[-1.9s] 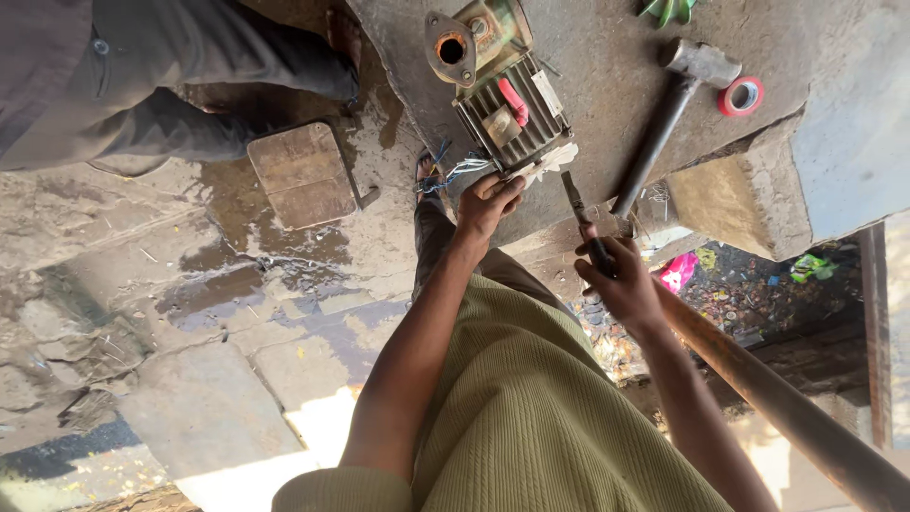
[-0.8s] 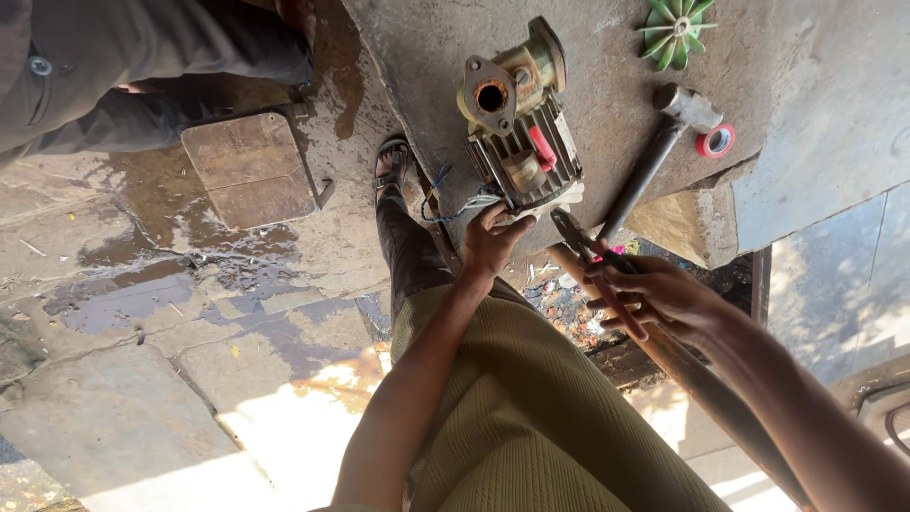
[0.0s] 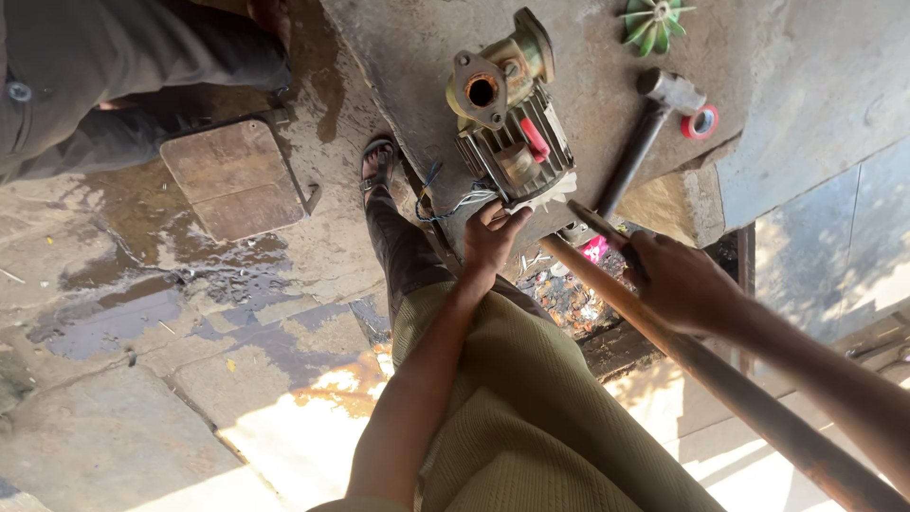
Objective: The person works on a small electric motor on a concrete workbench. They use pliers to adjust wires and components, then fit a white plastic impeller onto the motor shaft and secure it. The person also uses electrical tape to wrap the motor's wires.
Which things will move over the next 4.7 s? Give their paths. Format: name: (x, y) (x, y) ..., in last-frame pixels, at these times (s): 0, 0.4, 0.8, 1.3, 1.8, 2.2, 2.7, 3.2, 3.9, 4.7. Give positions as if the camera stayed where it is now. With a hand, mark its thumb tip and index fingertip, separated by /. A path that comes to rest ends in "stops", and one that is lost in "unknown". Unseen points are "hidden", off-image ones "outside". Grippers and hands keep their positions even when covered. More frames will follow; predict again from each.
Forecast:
pliers with red and black handles: (614, 238) (589, 258) (586, 255) (587, 250) (589, 234) (609, 236) (587, 231) (588, 228) (589, 229) (609, 250)
left hand: (531, 212)/(515, 201) (529, 217)/(514, 207) (524, 217)/(489, 203) (524, 216)/(498, 197) (530, 218)/(505, 204) (529, 214)/(515, 206) (529, 216)/(511, 208) (527, 218)/(513, 208) stops
right hand: (625, 272)/(628, 264) (595, 270)/(589, 269) (591, 269)/(584, 265) (589, 266)/(583, 259) (594, 267)/(597, 252) (616, 274)/(618, 264) (595, 266)/(597, 253) (587, 265)/(578, 251) (591, 252)/(596, 240) (625, 261)/(604, 250)

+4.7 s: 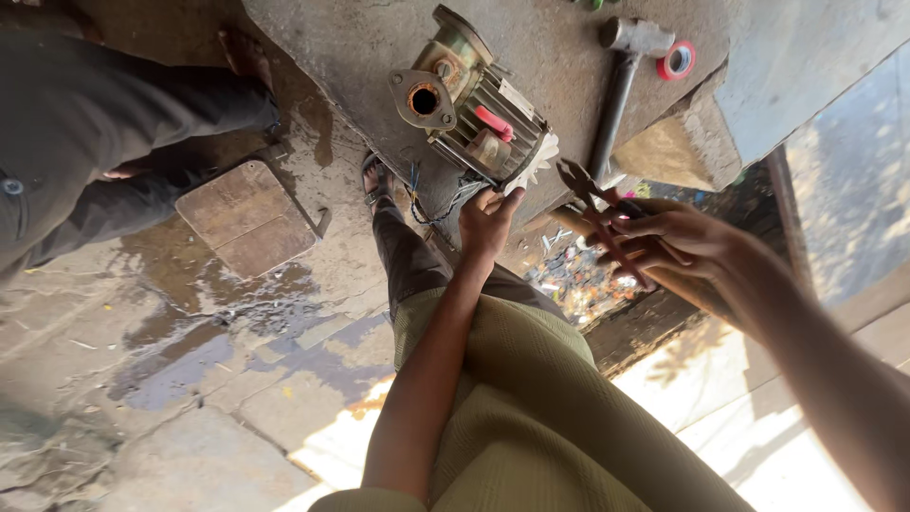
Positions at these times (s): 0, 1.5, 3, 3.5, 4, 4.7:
pliers with red and black handles: (603, 210) (579, 189) (568, 124) (568, 129) (571, 114) (556, 124)
white plastic impeller: (535, 162) (490, 170) (530, 160) stops
left hand: (521, 191)/(510, 190) (472, 204)/(472, 200) (529, 186)/(518, 169) (537, 185)/(507, 183) (521, 203)/(500, 192) (538, 199)/(505, 175)
right hand: (620, 218)/(599, 212) (560, 209)/(564, 210) (540, 154)/(553, 151) (556, 129)/(548, 137) (554, 126)/(552, 142) (537, 163)/(557, 155)

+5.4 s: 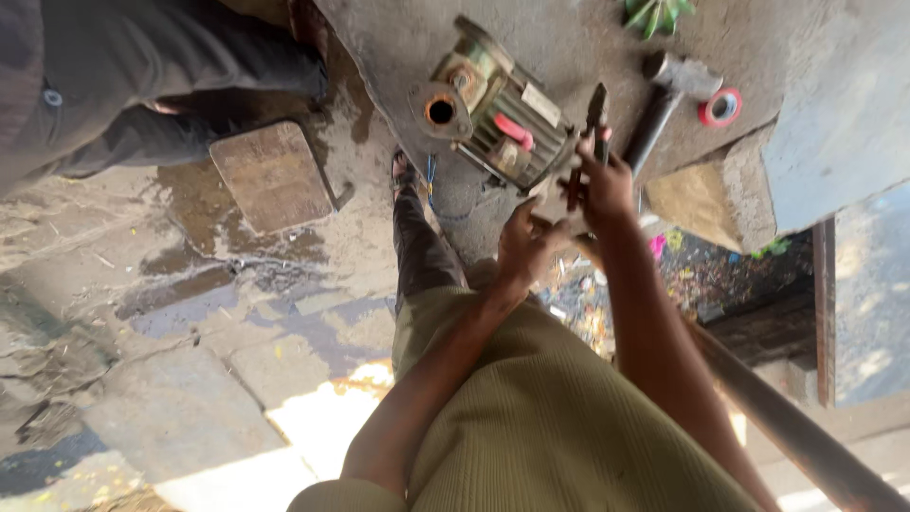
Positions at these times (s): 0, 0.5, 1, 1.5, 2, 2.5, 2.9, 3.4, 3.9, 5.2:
pliers with red and black handles: (594, 139) (608, 134) (601, 130) (605, 154) (571, 232) (573, 229) (569, 225) (573, 224) (578, 222) (603, 154)
white plastic impeller: (556, 185) (549, 180) (547, 177) (541, 172) (529, 175) stops
left hand: (569, 223)/(540, 197) (547, 219)/(526, 197) (547, 193)/(542, 193) (514, 196)/(521, 204) (505, 203)/(509, 214) (509, 199)/(512, 203) (507, 199)/(509, 208) (509, 197)/(512, 209) (512, 193)/(513, 208) (511, 198)/(512, 198)
right hand: (581, 142)/(583, 147) (578, 149)/(593, 159) (576, 143)/(587, 147) (581, 180)/(599, 176) (573, 258)/(587, 223) (567, 252)/(588, 210) (569, 260)/(596, 211) (577, 252)/(602, 211) (577, 255)/(603, 207) (585, 174)/(605, 158)

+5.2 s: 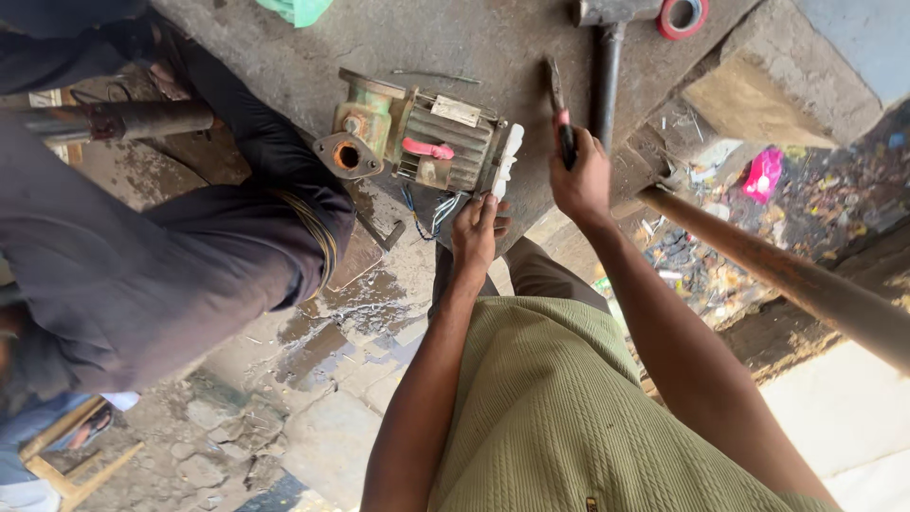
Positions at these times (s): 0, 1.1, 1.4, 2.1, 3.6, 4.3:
pliers with red and black handles: (560, 117) (545, 104) (557, 79) (531, 76) stops
white plastic impeller: (506, 161) (511, 158) (519, 151) (527, 156) (513, 162) (516, 173)
left hand: (491, 194)/(499, 191) (500, 187)/(509, 204) (508, 195)/(514, 193) (510, 189)/(509, 189) (505, 189)/(509, 197) (515, 201)/(509, 220)
right hand: (549, 144)/(567, 118) (515, 147)/(529, 134) (547, 105)/(569, 70) (508, 106)/(511, 115) (520, 137)/(531, 143) (522, 122)/(508, 136)

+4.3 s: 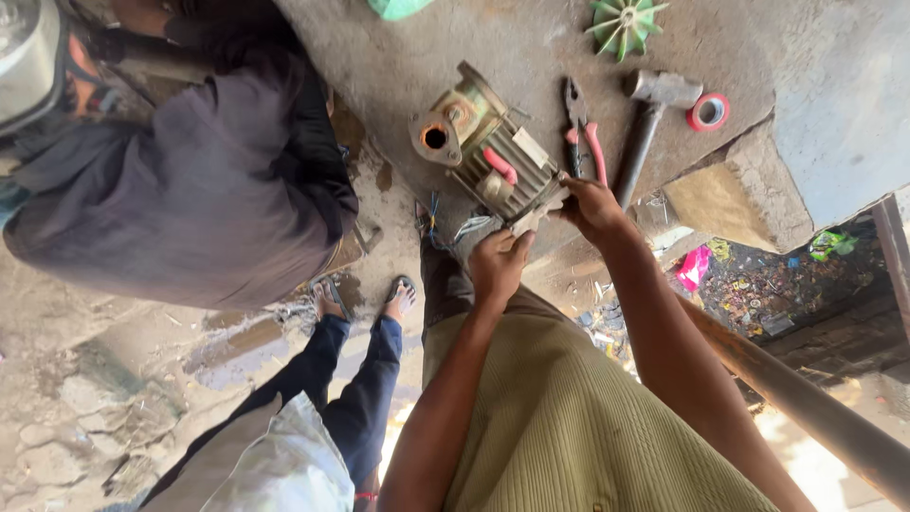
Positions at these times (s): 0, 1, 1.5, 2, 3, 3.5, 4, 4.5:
pliers with red and black handles: (582, 132) (582, 132) (582, 132) (585, 127) (609, 250) (597, 245) (599, 238) (633, 247)
white plastic impeller: (540, 210) (536, 211) (539, 208) (541, 212) (564, 220) (566, 222) (569, 219) (572, 216)
left hand: (532, 235)/(519, 251) (512, 226)/(513, 233) (520, 223)/(516, 230) (518, 226)/(519, 225) (539, 241)/(535, 257) (557, 240)/(547, 231) (559, 244)/(553, 243) (561, 241)/(550, 232)
right hand: (561, 167)/(543, 175) (554, 203)/(565, 190) (603, 174)/(614, 168) (574, 162)/(578, 114) (614, 280)/(627, 273) (612, 265)/(601, 251) (621, 268)/(614, 239) (651, 276)/(635, 253)

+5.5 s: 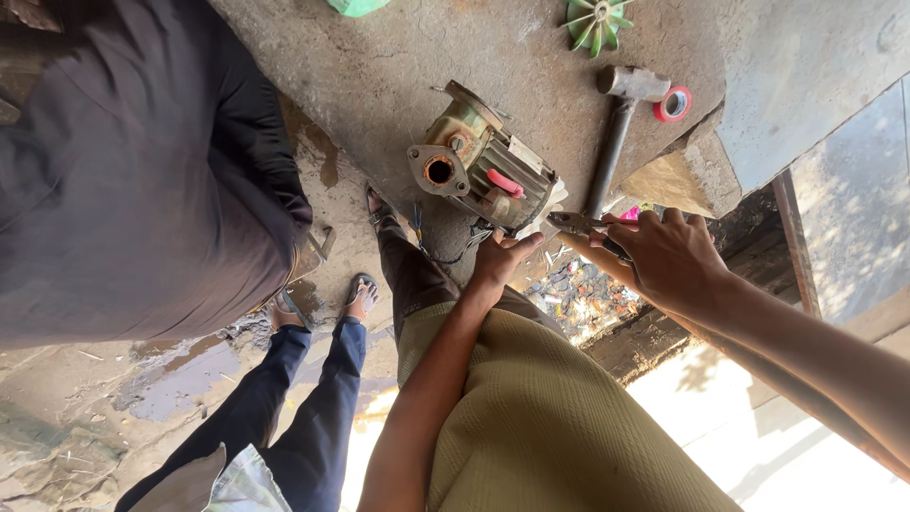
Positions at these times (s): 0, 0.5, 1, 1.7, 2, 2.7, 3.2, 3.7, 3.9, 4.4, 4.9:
pliers with red and black handles: (594, 230) (599, 224) (601, 223) (614, 206) (613, 197) (617, 197) (590, 249) (579, 247) (584, 250) (586, 148) (535, 157)
white plastic impeller: (543, 210) (549, 207) (551, 206) (555, 198) (556, 188) (559, 190) (523, 232) (528, 238) (528, 237) (527, 238) (504, 263)
small electric pump motor: (489, 162) (489, 162) (489, 162) (489, 162) (489, 162) (489, 162) (475, 155) (488, 168) (487, 169) (482, 168) (452, 168)
left hand: (540, 236)/(519, 217) (546, 234)/(525, 223) (546, 233)/(532, 226) (553, 226)/(538, 222) (554, 219)/(548, 215) (559, 215)/(548, 209) (525, 247)/(514, 240) (532, 256)/(500, 244) (528, 254)/(511, 241) (529, 262)/(514, 253) (504, 288)/(468, 256)
right hand: (604, 257)/(601, 233) (637, 240)/(625, 207) (646, 239)/(628, 201) (682, 225)/(640, 180) (677, 200)/(635, 164) (672, 191)/(625, 157) (637, 275)/(611, 213) (589, 272)/(609, 231) (619, 274)/(613, 233) (603, 184)/(607, 139) (546, 194)/(567, 143)

